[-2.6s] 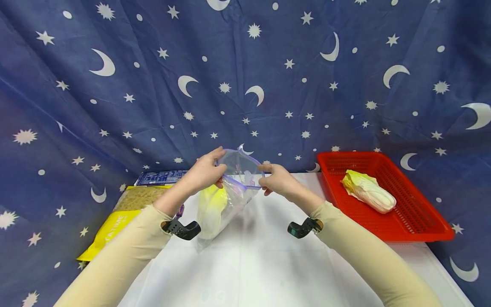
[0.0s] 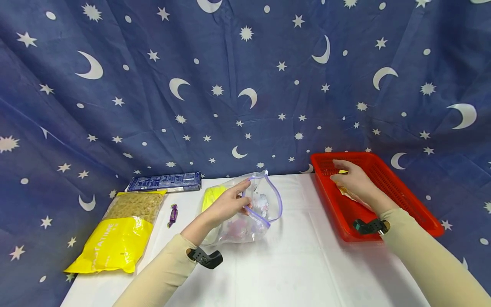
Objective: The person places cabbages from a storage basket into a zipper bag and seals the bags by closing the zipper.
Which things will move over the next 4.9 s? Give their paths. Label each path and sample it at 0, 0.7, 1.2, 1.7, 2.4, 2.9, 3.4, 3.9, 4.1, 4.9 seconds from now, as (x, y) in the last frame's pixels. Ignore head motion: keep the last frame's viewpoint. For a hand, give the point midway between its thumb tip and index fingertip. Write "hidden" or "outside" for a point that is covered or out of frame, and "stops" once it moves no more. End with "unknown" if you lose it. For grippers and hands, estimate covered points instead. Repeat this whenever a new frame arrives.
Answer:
napa cabbage: (357, 191) (357, 191) (361, 190) (360, 190) (357, 194) (356, 194) (355, 194) (355, 191) (355, 186) (346, 167)
right hand: (330, 169) (358, 175) (360, 186) (361, 192) (361, 193) (362, 193) (359, 201) (359, 197) (359, 190) (351, 170)

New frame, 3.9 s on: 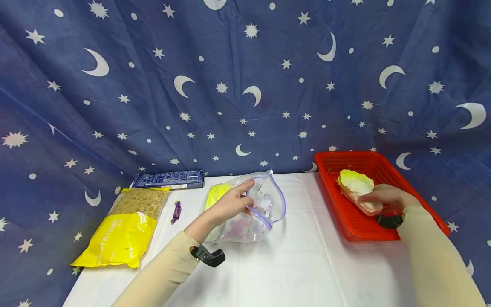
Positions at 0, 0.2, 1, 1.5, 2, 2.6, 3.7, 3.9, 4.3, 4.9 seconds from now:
napa cabbage: (360, 191) (360, 186) (350, 166) (331, 165) (312, 170) (296, 185) (286, 207) stops
right hand: (364, 197) (364, 190) (356, 170) (338, 168) (323, 175) (309, 189) (294, 207) (293, 209) (293, 208) (291, 204)

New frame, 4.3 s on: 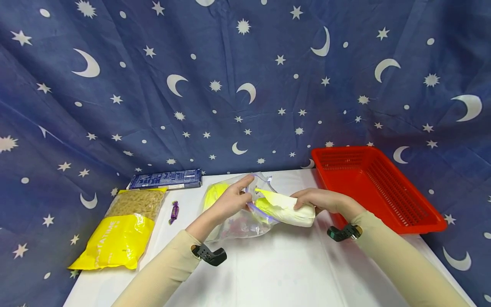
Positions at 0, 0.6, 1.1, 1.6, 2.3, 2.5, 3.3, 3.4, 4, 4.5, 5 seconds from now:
napa cabbage: (284, 208) (283, 206) (281, 200) (277, 200) (273, 198) (272, 197) (265, 196) (264, 196) (264, 199) stops
left hand: (253, 186) (259, 192) stops
right hand: (290, 206) (288, 202) (286, 193) (284, 198) (281, 199) (281, 198) (272, 200) (271, 201) (270, 207) (272, 205) (268, 206)

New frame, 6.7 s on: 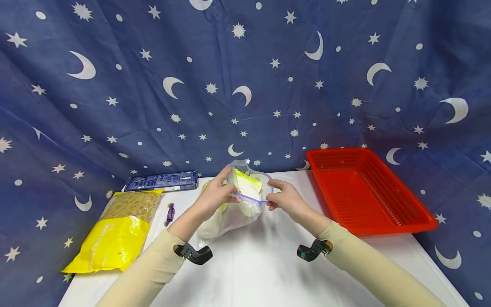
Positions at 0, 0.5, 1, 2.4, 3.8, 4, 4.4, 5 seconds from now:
clear zipper bag with purple seal: (235, 203) (232, 199) (230, 197) (230, 195) (245, 185) stops
napa cabbage: (212, 215) (213, 214) (212, 214) (217, 213) (246, 208) (248, 211) (249, 214) (248, 216)
napa cabbage: (245, 191) (243, 187) (240, 186) (237, 186) (246, 186) (248, 187) (249, 191) (246, 193)
left hand: (233, 178) (227, 172) (226, 167) (220, 162) (219, 154) (221, 156) (225, 160) (225, 161)
right hand: (267, 189) (263, 180) (261, 175) (258, 165) (258, 149) (258, 151) (257, 155) (255, 156)

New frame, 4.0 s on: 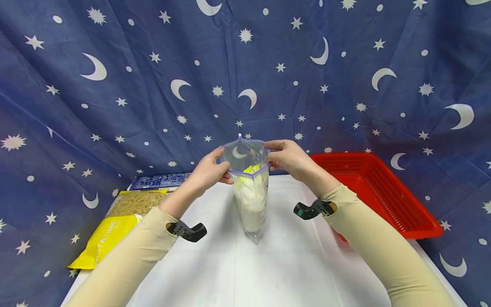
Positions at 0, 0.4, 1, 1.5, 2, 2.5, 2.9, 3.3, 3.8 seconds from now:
left hand: (226, 157) (229, 161) (230, 162) (231, 156) (231, 153) (230, 139) (234, 137) (226, 146) (215, 155)
right hand: (262, 153) (262, 157) (259, 157) (251, 179) (250, 182) (255, 185) (256, 188) (264, 184) (274, 176)

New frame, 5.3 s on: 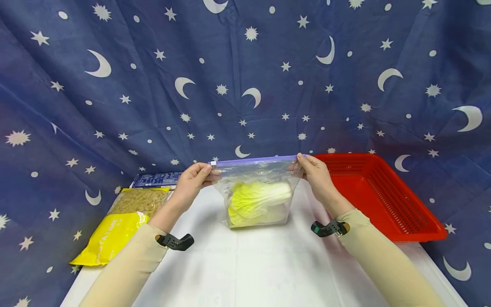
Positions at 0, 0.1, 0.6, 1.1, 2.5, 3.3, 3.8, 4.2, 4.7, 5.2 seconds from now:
right hand: (294, 161) (294, 160) (287, 139) (239, 152) (215, 167) (225, 166) (222, 167) (224, 168) (229, 167) (234, 166)

